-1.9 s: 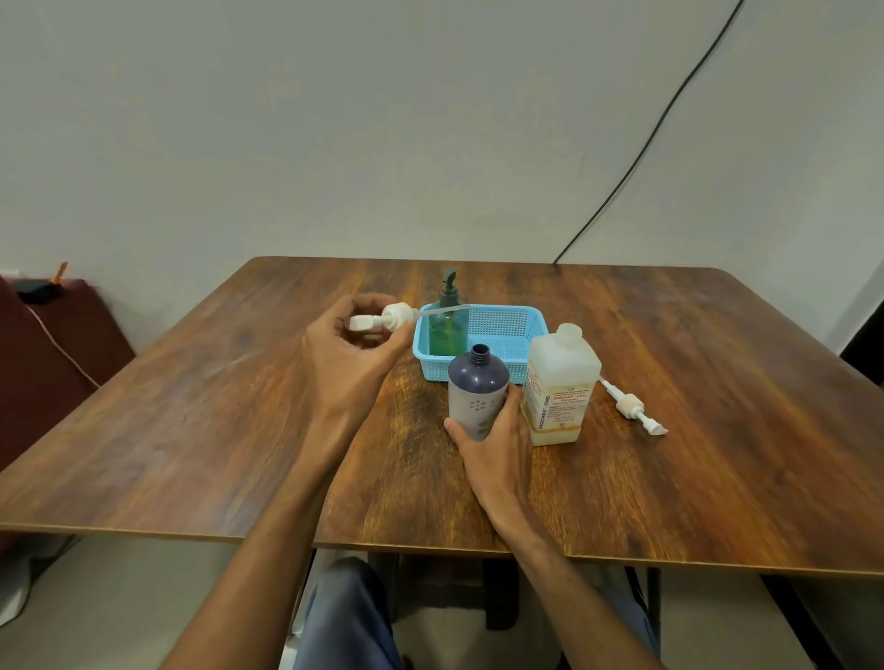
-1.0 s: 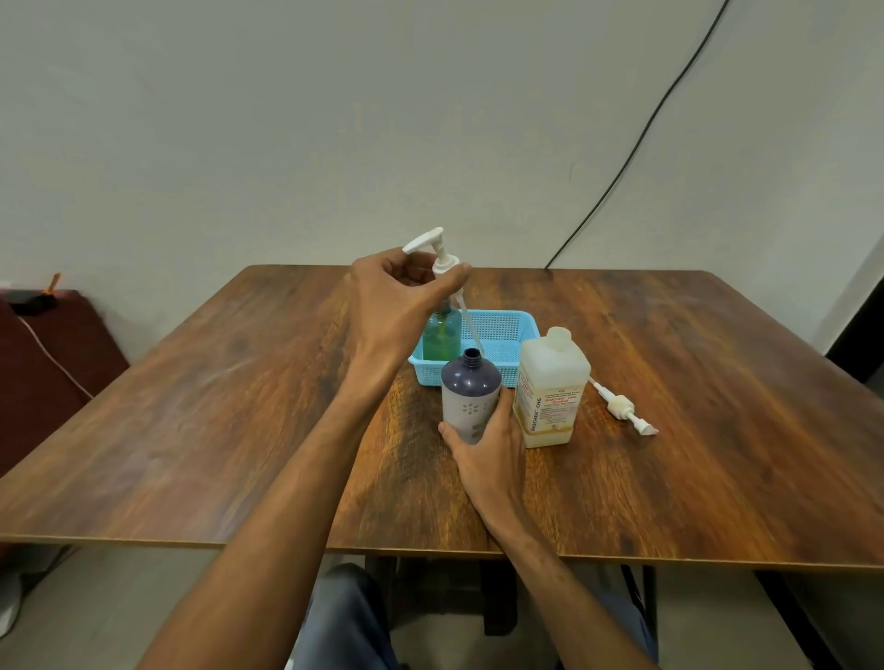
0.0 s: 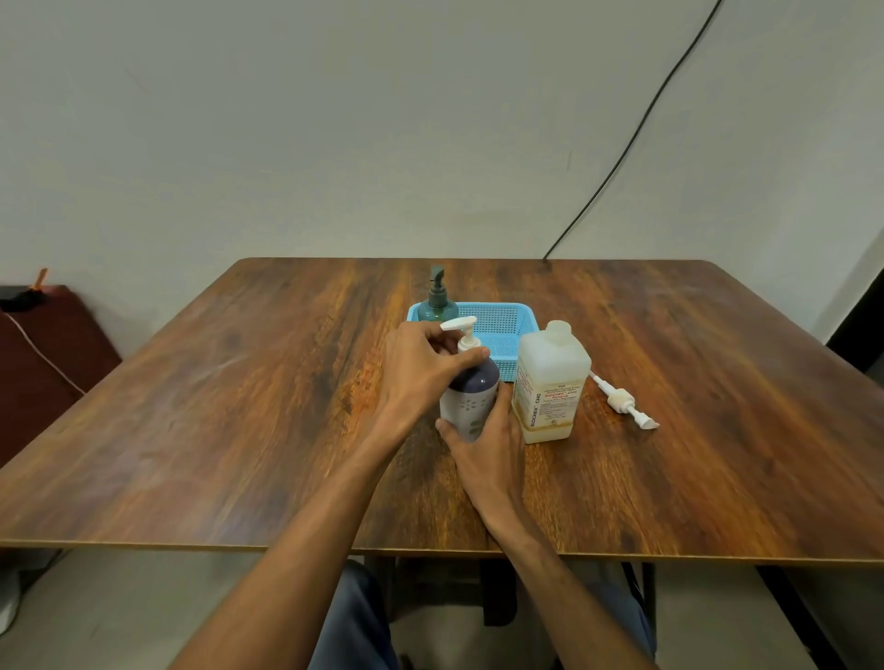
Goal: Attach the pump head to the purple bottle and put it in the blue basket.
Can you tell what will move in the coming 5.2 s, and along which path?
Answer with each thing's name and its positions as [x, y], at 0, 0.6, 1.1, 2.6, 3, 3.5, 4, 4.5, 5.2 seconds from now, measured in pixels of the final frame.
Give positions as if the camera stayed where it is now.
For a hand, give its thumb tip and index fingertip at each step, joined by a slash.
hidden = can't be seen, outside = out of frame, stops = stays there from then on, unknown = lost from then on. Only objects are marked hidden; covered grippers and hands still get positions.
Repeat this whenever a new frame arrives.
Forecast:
purple bottle with grey label: [470, 395] [471, 396] [472, 396] [473, 395] [474, 395] [474, 395] [468, 391] [463, 379] [498, 302]
small white pump head: [468, 337] [468, 337] [469, 339] [470, 342] [469, 339] [469, 339] [468, 342] [463, 321] [500, 252]
left hand: [484, 350]/[466, 347] [478, 349]/[462, 338] [467, 356]/[461, 326] [466, 351]/[463, 330] [474, 350]/[465, 332] [477, 353]/[465, 333] [492, 401]/[449, 336] [488, 384]/[448, 329] [521, 305]/[481, 264]
right hand: [438, 418]/[497, 378] [436, 417]/[493, 377] [436, 419]/[492, 376] [435, 417]/[494, 374] [438, 415]/[493, 374] [440, 415]/[490, 376] [446, 415]/[487, 375] [505, 416]/[514, 385] [554, 383]/[556, 363]

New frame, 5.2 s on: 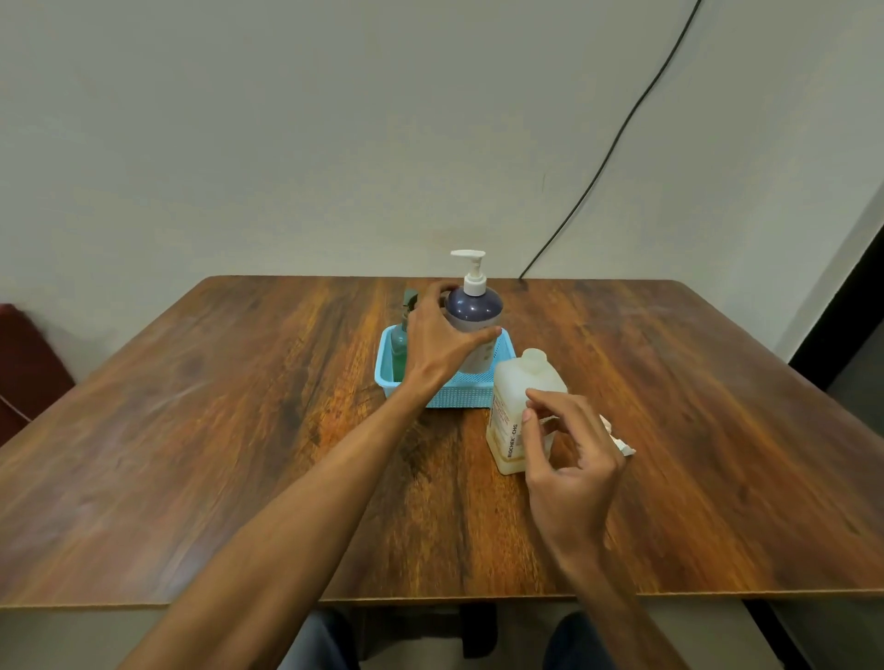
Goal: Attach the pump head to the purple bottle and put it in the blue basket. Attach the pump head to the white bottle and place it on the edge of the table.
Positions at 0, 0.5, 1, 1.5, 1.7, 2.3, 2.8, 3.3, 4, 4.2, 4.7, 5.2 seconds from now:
purple bottle with grey label: [474, 327] [477, 351] [476, 351] [474, 353] [474, 353] [477, 334] [473, 297] stops
small white pump head: [475, 276] [480, 308] [477, 309] [476, 309] [476, 309] [480, 294] [475, 264] stops
square white bottle: [524, 409] [524, 409] [524, 409] [524, 409] [524, 409] [524, 409] [524, 409] [524, 409] [524, 409] [524, 409] [510, 400] [423, 355]
white pump head with cream collar: [613, 437] [613, 437] [613, 437] [613, 437] [613, 437] [613, 437] [613, 437] [613, 437] [613, 437] [613, 437] [596, 414] [552, 287]
blue plastic basket: [446, 377] [446, 377] [446, 377] [446, 377] [446, 377] [452, 342] [451, 307] [451, 313] [455, 320] stops
green pump bottle: [402, 347] [402, 347] [402, 347] [402, 347] [402, 347] [417, 329] [422, 295] stops
left hand: [497, 331]/[456, 288] [498, 359]/[462, 320] [493, 354]/[452, 315] [373, 305]/[376, 296] [387, 340]/[372, 324] [387, 337]/[391, 333] [398, 299]/[398, 298] [397, 307]/[394, 294] [480, 389]/[469, 331] [525, 433]/[491, 347] [531, 414]/[496, 353] [439, 373]/[408, 322]
right hand: [530, 416]/[532, 396] [529, 418]/[531, 399] [542, 398]/[541, 379] [534, 308]/[537, 297] [506, 343]/[518, 330] [505, 345]/[506, 335] [502, 312]/[502, 306] [495, 313]/[503, 309] [579, 354]/[574, 337] [590, 400]/[589, 376] [590, 417]/[586, 407] [541, 285]/[547, 283]

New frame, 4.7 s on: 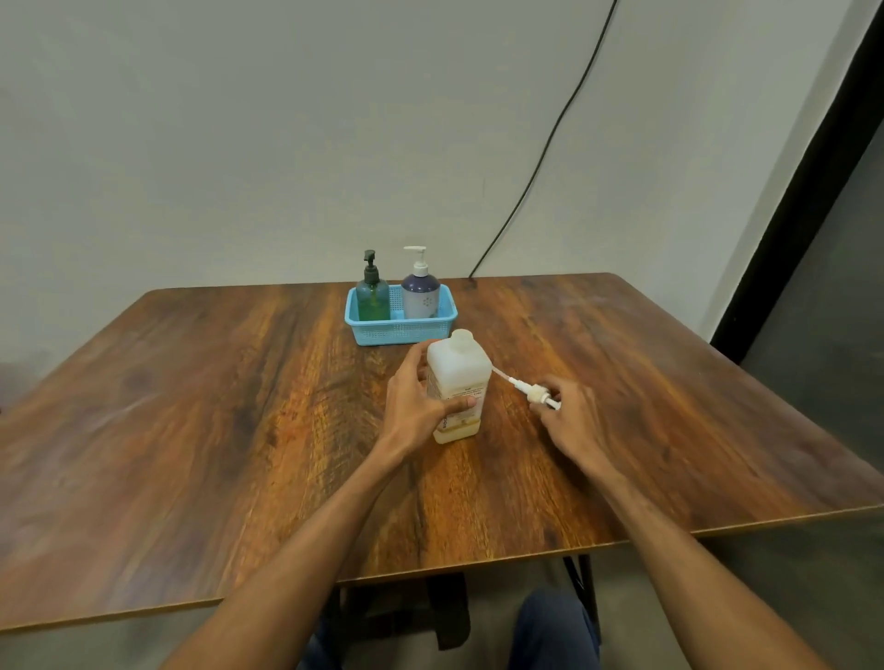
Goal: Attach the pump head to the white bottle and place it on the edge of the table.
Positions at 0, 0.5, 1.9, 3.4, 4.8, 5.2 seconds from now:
square white bottle: [457, 387] [374, 352] [360, 344] [366, 345] stops
white pump head with cream collar: [537, 395] [480, 277] [369, 299] stops
left hand: [476, 398]/[441, 344] [390, 368]/[357, 321] [383, 355]/[340, 309] stops
right hand: [532, 398]/[528, 389] [470, 276]/[476, 274] [344, 310]/[370, 304] [365, 313]/[362, 288] [352, 320]/[370, 292] [357, 318]/[370, 289]

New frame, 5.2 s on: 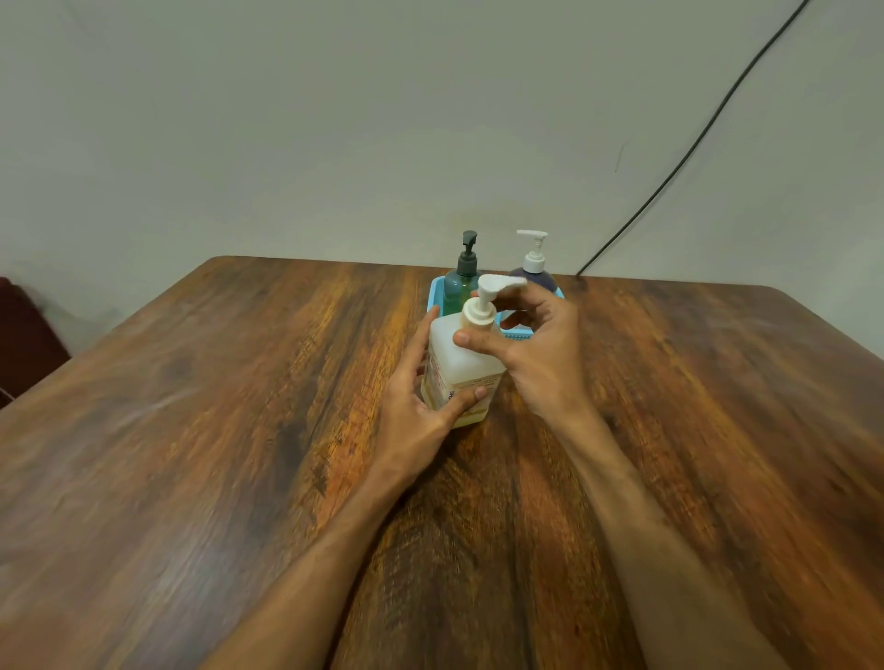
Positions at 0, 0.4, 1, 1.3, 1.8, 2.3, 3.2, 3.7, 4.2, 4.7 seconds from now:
right hand: [457, 330]/[481, 287] [456, 330]/[480, 278] [462, 325]/[476, 289] [470, 325]/[472, 286] [467, 326]/[471, 286] [456, 331]/[481, 297] [451, 338]/[480, 285] [463, 333]/[485, 274] [477, 328]/[485, 285] [453, 341]/[485, 296]

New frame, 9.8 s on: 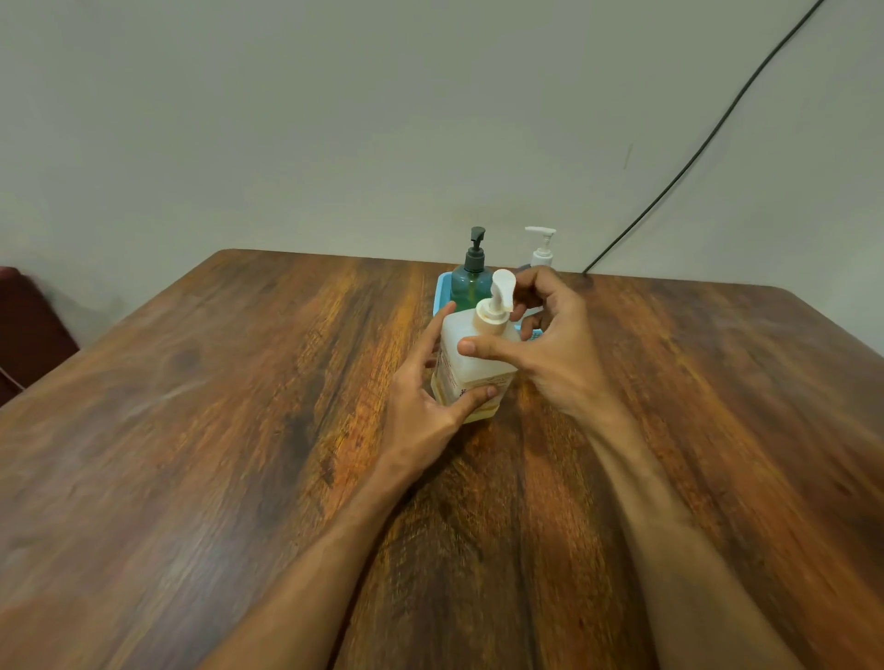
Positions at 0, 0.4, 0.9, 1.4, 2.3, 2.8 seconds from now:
square white bottle: [474, 363] [471, 361] [477, 369] [491, 376] [653, 126] [813, 180]
white pump head with cream collar: [493, 308] [488, 315] [494, 305] [496, 303] [659, 74] [814, 141]
left hand: [495, 385]/[445, 304] [493, 386]/[445, 308] [499, 386]/[449, 303] [505, 392]/[468, 304] [669, 140]/[632, 68] [827, 194]/[808, 132]
right hand: [464, 337]/[497, 295] [464, 340]/[481, 304] [472, 334]/[496, 279] [496, 404]/[508, 325] [664, 165]/[663, 113] [817, 210]/[812, 178]

